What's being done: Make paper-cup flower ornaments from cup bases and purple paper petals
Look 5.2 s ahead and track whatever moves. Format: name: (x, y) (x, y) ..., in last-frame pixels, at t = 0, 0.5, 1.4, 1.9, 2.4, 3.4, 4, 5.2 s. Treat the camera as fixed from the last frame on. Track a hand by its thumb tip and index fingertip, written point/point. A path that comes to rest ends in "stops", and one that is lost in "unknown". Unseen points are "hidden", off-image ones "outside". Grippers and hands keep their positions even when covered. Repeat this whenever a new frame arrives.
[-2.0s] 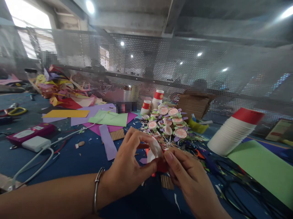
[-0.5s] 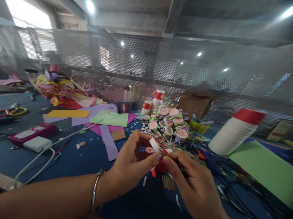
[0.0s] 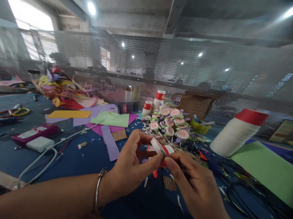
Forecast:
left hand: (164, 157)/(152, 146) (165, 157)/(152, 147) (162, 152)/(155, 140) (162, 152)/(152, 143) (164, 153)/(151, 143) (165, 157)/(149, 141) (163, 154)/(147, 139) (169, 161)/(152, 145)

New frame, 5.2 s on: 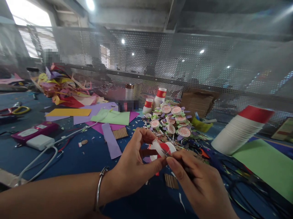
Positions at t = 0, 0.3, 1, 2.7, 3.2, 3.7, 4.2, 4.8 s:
white paper cup base: (158, 148) (158, 147) (138, 126) (150, 141) (150, 142) (151, 147) (141, 159) (141, 160)
bottomless red and white paper cup: (167, 150) (167, 150) (163, 154) (259, 108) (256, 116) stops
small metal snips: (167, 155) (168, 155) (177, 146) hidden hidden hidden (188, 146) (188, 147)
left hand: (172, 158)/(154, 142) (169, 158)/(153, 140) (144, 127)/(136, 122) (154, 143)/(148, 136) (153, 147)/(148, 139) (151, 155)/(142, 150) (143, 153)/(143, 147) (152, 109)/(151, 106)
right hand: (169, 161)/(167, 167) (171, 159)/(171, 170) (169, 145)/(173, 146) (276, 97)/(264, 99) unknown

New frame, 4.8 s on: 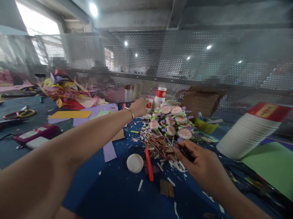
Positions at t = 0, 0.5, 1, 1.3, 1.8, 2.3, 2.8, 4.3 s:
red and white paper cup with gold emblem: (149, 105) (149, 104) (150, 98) (150, 96) (163, 140) (163, 155) (162, 159) (164, 153)
small metal snips: (184, 151) (191, 147) (191, 147) (192, 146) (189, 145) (182, 152) (183, 148) (186, 150)
left hand: (149, 110)/(148, 107) (153, 100)/(151, 97) (153, 94)/(151, 91) (152, 92)/(150, 91) (153, 135)/(151, 139) (162, 165)/(163, 144) (166, 172)/(161, 143) (159, 168)/(160, 145)
right hand: (174, 149)/(179, 155) (182, 146)/(184, 151) (182, 145)/(185, 151) (182, 143)/(186, 150) (177, 144)/(176, 146) (170, 153)/(174, 163) (170, 148)/(171, 155) (168, 152)/(170, 144)

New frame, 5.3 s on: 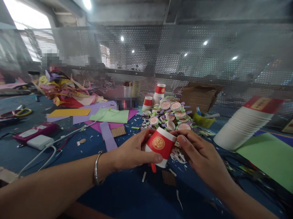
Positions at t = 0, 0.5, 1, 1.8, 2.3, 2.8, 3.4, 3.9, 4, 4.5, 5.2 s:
red and white paper cup with gold emblem: (160, 147) (152, 134) (153, 136) (157, 140) (156, 141) (156, 143) (155, 142) (156, 143) (156, 143) (157, 143) (153, 144)
small metal snips: (178, 143) (173, 144) (172, 145) (172, 146) (173, 145) (173, 144) (170, 148) stops
left hand: (168, 160)/(162, 138) (163, 142)/(153, 127) (163, 147)/(153, 129) (162, 154)/(156, 134) (164, 157)/(156, 137) (164, 161)/(156, 140) (158, 158)/(156, 137) (158, 156)/(160, 139) (159, 156)/(160, 138) (156, 153)/(159, 138) (163, 163)/(160, 145)
right hand: (176, 135)/(171, 136) (169, 146)/(166, 144) (170, 147)/(167, 151) (170, 143)/(171, 154) (170, 144)/(175, 158) (170, 145)/(177, 161) (169, 147)/(173, 163) (168, 147)/(172, 163) (168, 147)/(174, 163) (167, 147)/(172, 163) (166, 150)/(170, 166)

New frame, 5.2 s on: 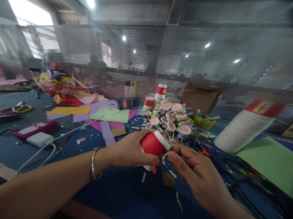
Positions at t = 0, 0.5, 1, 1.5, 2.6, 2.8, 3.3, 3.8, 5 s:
red and white paper cup with gold emblem: (154, 145) (154, 147) (154, 150) (154, 150) (153, 148) (153, 148) (152, 147) (162, 165) (156, 146)
small metal snips: (170, 150) (170, 153) (171, 154) (171, 154) (169, 152) (169, 153) (169, 152) (168, 153) (179, 137)
left hand: (164, 164)/(161, 146) (159, 168)/(159, 148) (157, 171)/(159, 148) (160, 171)/(161, 151) (157, 170)/(159, 146) (157, 170)/(158, 146) (157, 168)/(160, 148) (157, 174)/(163, 161) (166, 150)/(164, 143)
right hand: (168, 151)/(172, 168) (168, 159)/(171, 173) (166, 161)/(167, 173) (168, 160)/(169, 171) (164, 160)/(168, 175) (164, 160)/(169, 176) (163, 160)/(168, 175) (169, 159)/(169, 174) (185, 142)/(178, 143)

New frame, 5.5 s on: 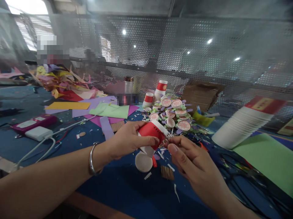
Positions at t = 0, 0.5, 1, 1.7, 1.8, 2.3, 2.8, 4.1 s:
small metal snips: (168, 140) (168, 144) (165, 148) (165, 146) (165, 146) (164, 145) (166, 146) (167, 149)
left hand: (160, 141)/(156, 136) (158, 151)/(158, 144) (157, 153)/(161, 145) (155, 152)/(161, 123) (154, 151)/(160, 125) (153, 150)/(157, 122) (158, 153)/(157, 124) (150, 161)/(159, 142)
right hand: (168, 145)/(165, 149) (167, 145)/(167, 157) (165, 147)/(169, 163) (164, 148)/(167, 163) (164, 148)/(167, 164) (160, 148)/(166, 164) (163, 147)/(168, 164) (161, 153)/(167, 170)

